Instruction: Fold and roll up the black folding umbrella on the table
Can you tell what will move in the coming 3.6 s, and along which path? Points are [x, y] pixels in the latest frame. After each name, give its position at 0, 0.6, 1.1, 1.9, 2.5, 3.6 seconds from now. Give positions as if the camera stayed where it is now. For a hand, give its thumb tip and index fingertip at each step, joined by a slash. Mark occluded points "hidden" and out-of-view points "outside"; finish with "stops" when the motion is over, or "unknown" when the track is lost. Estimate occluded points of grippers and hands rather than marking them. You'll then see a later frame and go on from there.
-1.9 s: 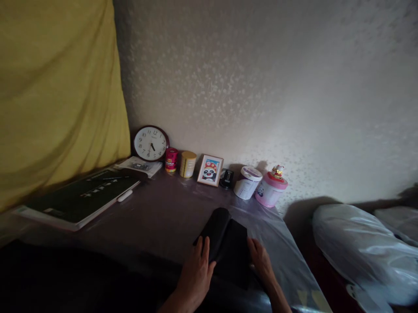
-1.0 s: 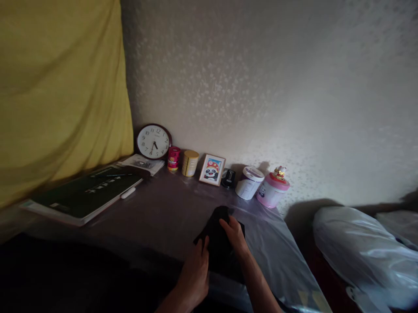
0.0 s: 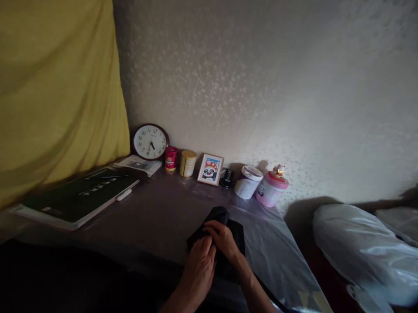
left hand: [210, 259]/[217, 247] [207, 260]/[216, 238] [208, 258]/[211, 236] [206, 274]/[206, 237] [196, 275]/[205, 239] [205, 265]/[211, 242]
right hand: [208, 227]/[203, 226] [216, 214]/[211, 212] unknown

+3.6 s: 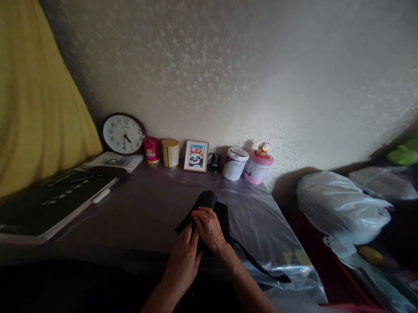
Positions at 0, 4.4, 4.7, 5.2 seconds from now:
left hand: [196, 247]/[200, 226] [204, 259]/[202, 233] [199, 263]/[193, 231] [194, 269]/[194, 227]
right hand: [196, 215]/[190, 214] [207, 200]/[206, 199] [207, 202]/[205, 203] [205, 204]/[208, 201]

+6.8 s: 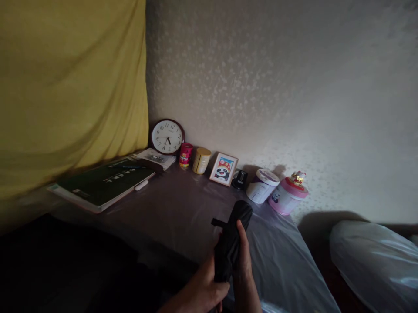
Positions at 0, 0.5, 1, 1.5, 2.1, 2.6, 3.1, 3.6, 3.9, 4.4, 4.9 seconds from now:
black folding umbrella: [231, 241] [231, 240] [224, 241] [224, 239] [222, 239] [223, 242] [221, 244] [223, 243] [224, 244] [220, 241] [217, 237]
left hand: [227, 286]/[219, 242] [225, 275]/[218, 229] [211, 271]/[219, 236] [210, 269]/[222, 238] [207, 270]/[223, 245] [208, 276]/[215, 240] [205, 280]/[212, 239] [201, 277]/[215, 243] [201, 276]/[215, 245] [197, 256]/[199, 235] [181, 256]/[202, 232]

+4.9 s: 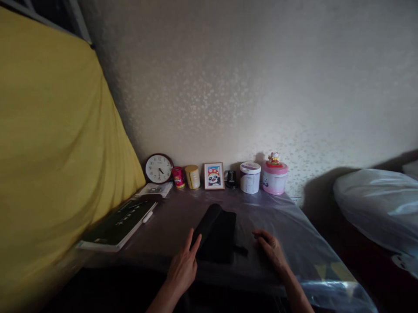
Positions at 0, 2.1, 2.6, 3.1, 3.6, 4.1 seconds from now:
black folding umbrella: [214, 233] [215, 224] [230, 229] [237, 237] [236, 240] [237, 243]
left hand: [188, 259]/[200, 234] [210, 251]/[206, 250] [215, 255]/[218, 234] [216, 264]/[215, 236] [214, 271]/[215, 238] [222, 271]/[224, 248]

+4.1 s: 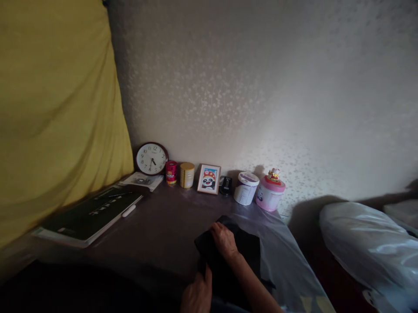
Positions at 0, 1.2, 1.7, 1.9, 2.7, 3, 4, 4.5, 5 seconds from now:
black folding umbrella: [225, 259] [224, 257] [229, 260] [231, 255] [223, 255] stops
left hand: [204, 289]/[209, 262] [213, 288]/[214, 252] [207, 291]/[212, 249] [209, 285]/[212, 247] [211, 287]/[213, 250] [210, 281]/[211, 256] [214, 273]/[218, 251] stops
right hand: [214, 228]/[210, 230] [224, 222]/[221, 225] [258, 233]/[255, 234] [259, 250]/[256, 252] [215, 229]/[216, 228] [212, 232]/[215, 227] [211, 237]/[207, 237] [221, 216]/[217, 218] [230, 221]/[228, 217]

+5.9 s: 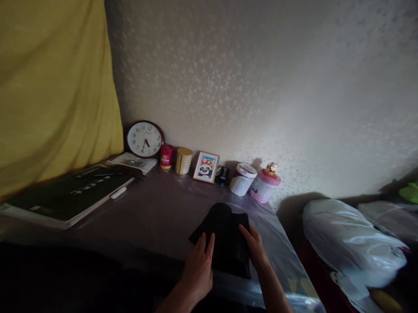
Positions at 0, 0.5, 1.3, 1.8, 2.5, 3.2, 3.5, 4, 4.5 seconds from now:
black folding umbrella: [223, 239] [219, 238] [217, 237] [216, 235] [221, 239] [223, 238] [222, 237] [223, 236] [216, 234]
left hand: [203, 269]/[213, 235] [202, 267]/[209, 245] [214, 251]/[219, 242] [212, 255]/[218, 238] [215, 252]/[216, 232] [213, 247]/[219, 232] [218, 252]/[216, 231] [214, 254]/[216, 232] [210, 256]/[217, 234]
right hand: [240, 226]/[236, 226] [217, 212]/[217, 211] [209, 225]/[203, 225] [216, 212]/[211, 212] [249, 221]/[245, 222] [247, 224]/[243, 234] [245, 220]/[242, 228] [245, 218]/[241, 223] [223, 201]/[221, 207]

